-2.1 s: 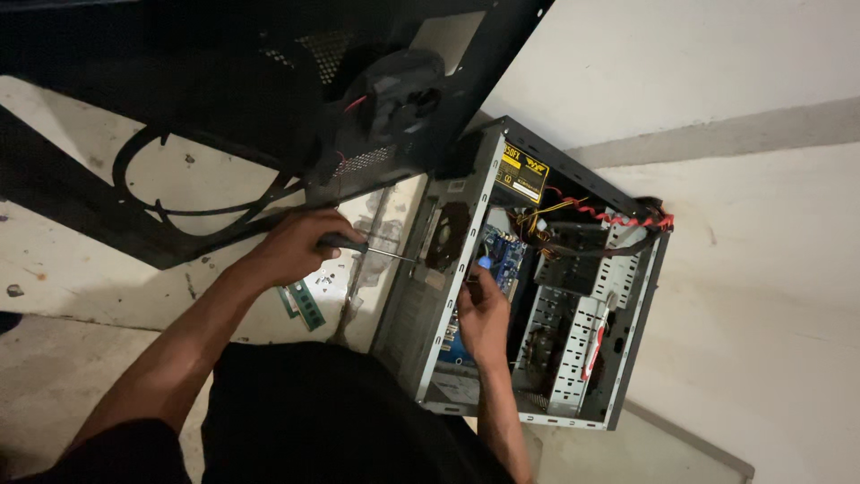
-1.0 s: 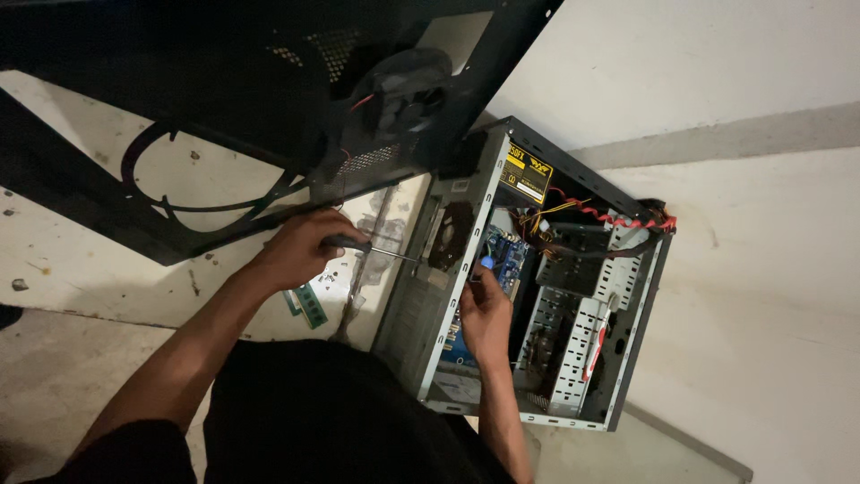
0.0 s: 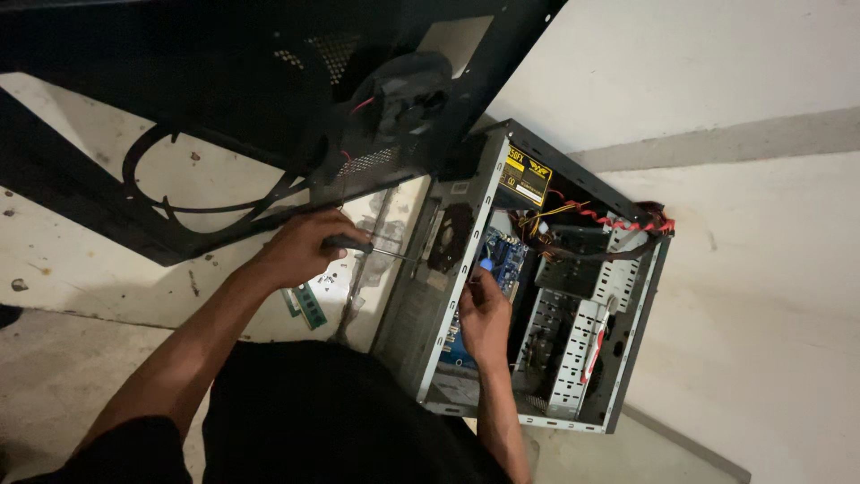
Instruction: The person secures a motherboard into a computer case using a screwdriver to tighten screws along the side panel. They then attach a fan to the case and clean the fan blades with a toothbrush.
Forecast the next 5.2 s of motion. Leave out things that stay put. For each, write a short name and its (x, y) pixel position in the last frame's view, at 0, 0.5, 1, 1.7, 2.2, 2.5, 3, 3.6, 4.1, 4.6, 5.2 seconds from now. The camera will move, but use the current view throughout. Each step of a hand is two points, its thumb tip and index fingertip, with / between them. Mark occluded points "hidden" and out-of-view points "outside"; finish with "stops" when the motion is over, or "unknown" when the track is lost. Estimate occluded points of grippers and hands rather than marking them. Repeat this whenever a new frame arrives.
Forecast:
black-handled screwdriver: (368, 247) (367, 248) (370, 251) (373, 245) (373, 247) (352, 234) (348, 233) (337, 222) (356, 225) stops
left hand: (347, 256)/(364, 242) (353, 245)/(352, 247) (346, 262)/(364, 244) (345, 232)/(345, 220) (341, 195)/(339, 239) (342, 210)/(339, 230) (336, 237)/(325, 221) (327, 225)/(314, 211) (354, 221)/(341, 202) (357, 227)/(342, 222) (375, 235)/(370, 218)
right hand: (463, 289)/(457, 272) (464, 290)/(462, 269) (462, 288)/(463, 266) (470, 287)/(475, 263) (420, 258)/(419, 231) (354, 255)/(338, 202) (355, 255)/(341, 239) (341, 245)/(332, 213) (356, 253)/(351, 209) (367, 254)/(352, 232) (359, 249)/(355, 224)

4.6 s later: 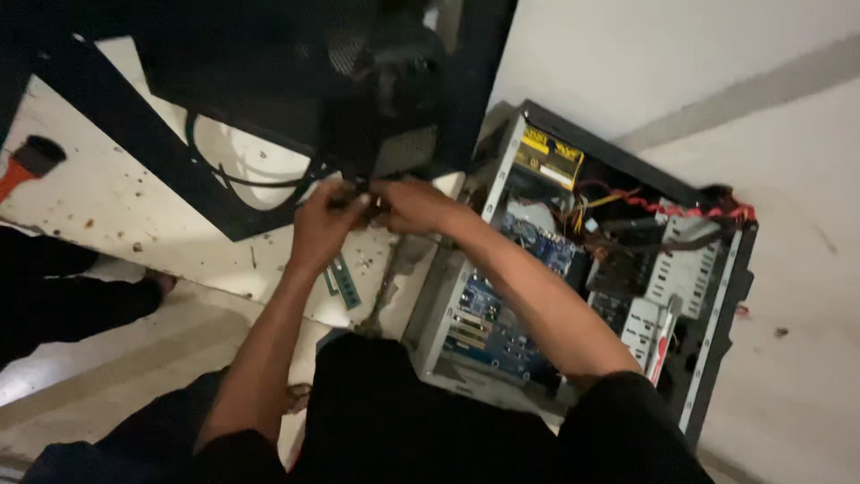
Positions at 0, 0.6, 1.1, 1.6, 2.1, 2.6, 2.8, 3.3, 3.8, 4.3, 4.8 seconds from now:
black-handled screwdriver: (370, 204) (371, 207) (358, 205) (366, 205) (365, 216) (377, 221) (382, 213) (375, 218) (375, 216) (372, 219) (435, 239)
left hand: (364, 201)/(356, 200) (377, 204)/(375, 191) (354, 222)/(355, 191) (378, 208)/(370, 202) (359, 205)/(357, 199) (368, 203)/(364, 205) (370, 211)/(364, 189) (375, 206)/(370, 197) (366, 207)/(357, 197) (347, 195)/(339, 194) (436, 245)/(441, 231)
right hand: (372, 225)/(363, 207) (377, 230)/(376, 209) (372, 224)/(371, 221) (376, 221)/(378, 214) (382, 228)/(379, 195) (387, 243)/(384, 210) (389, 232)/(397, 228) (390, 240)/(390, 235) (390, 235)/(385, 225) (393, 206)/(389, 204) (513, 228)/(511, 219)

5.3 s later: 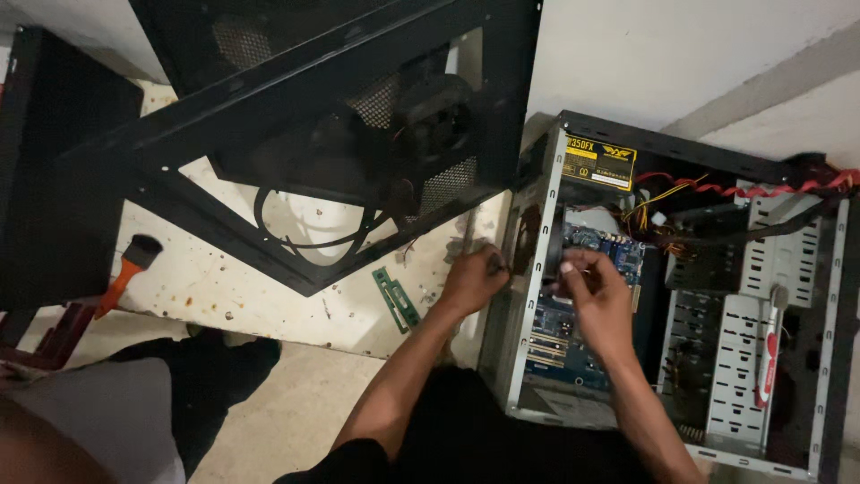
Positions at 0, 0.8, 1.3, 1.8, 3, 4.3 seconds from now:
black-handled screwdriver: (496, 266) (442, 263) (457, 246) (451, 213) (459, 214) (461, 226)
black windowed side panel with fan: (329, 148) (329, 148) (336, 163) (339, 170) (347, 176) (358, 173)
small black case fan: (556, 253) (555, 253) (561, 248) (560, 246) (560, 242) (550, 228)
left hand: (506, 273)/(504, 263) (445, 277)/(441, 269) (434, 217)/(436, 220) (425, 209)/(408, 212) (435, 219)/(410, 213) (421, 235)/(425, 228)
right hand: (567, 268)/(565, 258) (559, 263)/(562, 266) (559, 266)/(562, 266) (559, 260)/(559, 263) (555, 256)/(558, 259) (442, 225)/(430, 192)

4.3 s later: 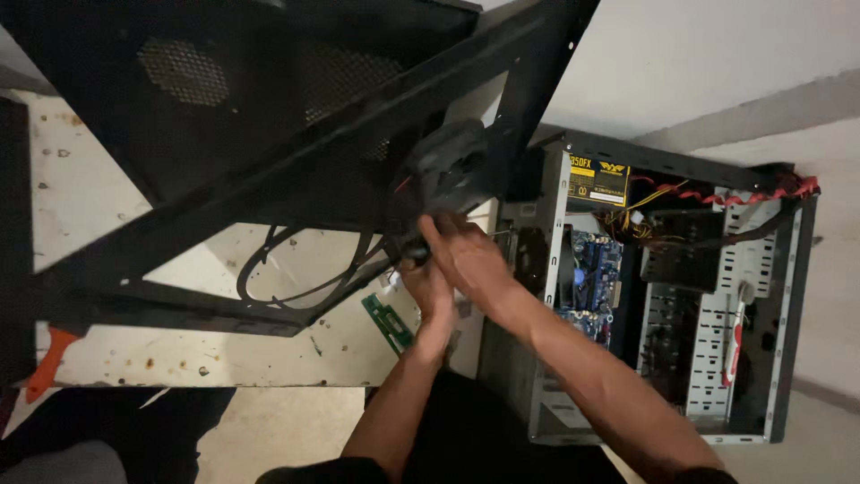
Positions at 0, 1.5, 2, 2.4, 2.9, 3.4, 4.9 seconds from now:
black windowed side panel with fan: (343, 215) (342, 211) (336, 205) (335, 216) (340, 180) (341, 182) (272, 121)
left hand: (403, 252)/(404, 241) (422, 258)/(407, 243) (416, 256)/(404, 235) (426, 254)/(400, 239) (342, 196)/(209, 123) (304, 134)/(237, 146) (219, 22)/outside
right hand: (438, 257)/(422, 224) (435, 239)/(428, 234) (435, 242)/(429, 234) (437, 246)/(427, 238) (455, 260)/(438, 247) (456, 270)/(437, 256) (454, 250)/(442, 240)

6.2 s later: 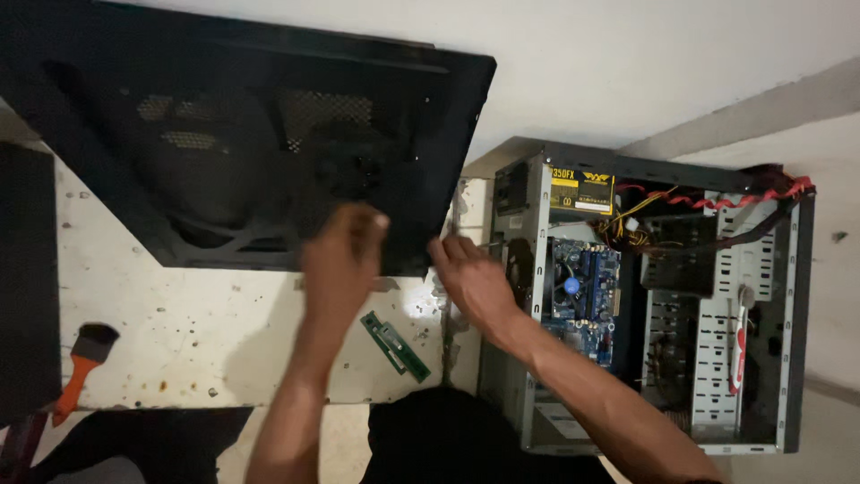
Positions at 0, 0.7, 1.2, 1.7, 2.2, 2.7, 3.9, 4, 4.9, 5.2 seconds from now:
black-handled screwdriver: (461, 253) (444, 260) (440, 261) (438, 270) (448, 270) (449, 272) (418, 287) (433, 274) (507, 207) (505, 247)
left hand: (382, 217)/(376, 211) (409, 279)/(407, 267) (410, 271)/(407, 261) (414, 286)/(411, 266) (411, 280)/(422, 300) (409, 279)/(424, 305) (420, 290)/(406, 282) (434, 267)/(423, 254) (521, 197)/(515, 197) (526, 233)/(520, 231)
right hand: (446, 258)/(439, 253) (439, 263)/(433, 261) (442, 274)/(419, 259) (436, 280)/(430, 272) (435, 285)/(432, 277) (443, 284)/(432, 272) (560, 256)/(555, 253) (563, 243)/(561, 242) (635, 308)/(659, 299) (726, 438)/(779, 466)

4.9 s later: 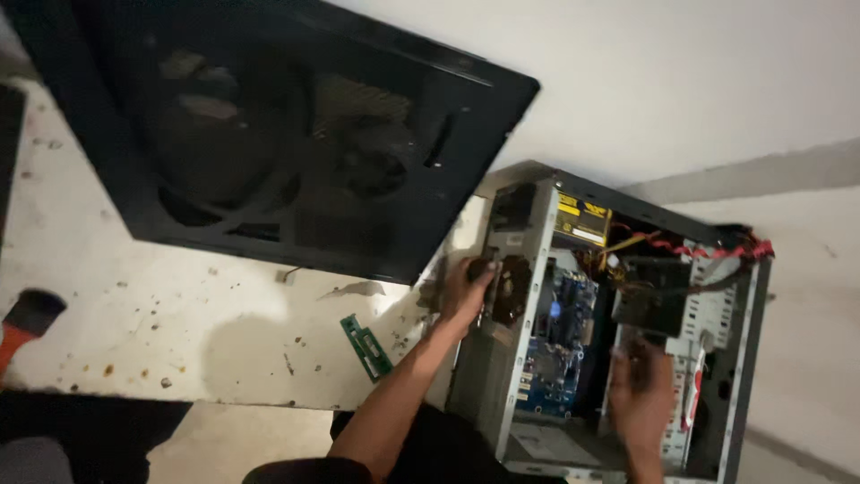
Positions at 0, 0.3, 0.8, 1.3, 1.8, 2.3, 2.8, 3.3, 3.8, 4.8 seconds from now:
black-handled screwdriver: (480, 273) (486, 314) (482, 359) (477, 406) (391, 417) (399, 347) (426, 326) stops
open computer case: (613, 323) (634, 343) (633, 363) (641, 366) (617, 345) (628, 342) (628, 339) (630, 339) (630, 340) (621, 356)
small black case fan: (544, 296) (544, 296) (544, 296) (544, 296) (544, 296) (544, 296) (544, 296) (544, 296) (544, 296) (534, 354)
left hand: (491, 264)/(484, 259) (503, 297)/(496, 293) (499, 345)/(499, 351) (485, 345)/(487, 361) (390, 379)/(388, 385) (387, 357)/(404, 344) (415, 335)/(432, 324) (416, 334)/(434, 323) (425, 340)/(425, 322) (415, 329)/(420, 327)
right hand: (620, 355)/(639, 341) (726, 449)/(778, 466) (745, 455)/(790, 452) (733, 448)/(783, 442) (727, 451)/(753, 439) (732, 445)/(767, 448) (730, 452)/(757, 436) (731, 443)/(770, 435) (731, 453)/(765, 444) (544, 370)/(538, 352)

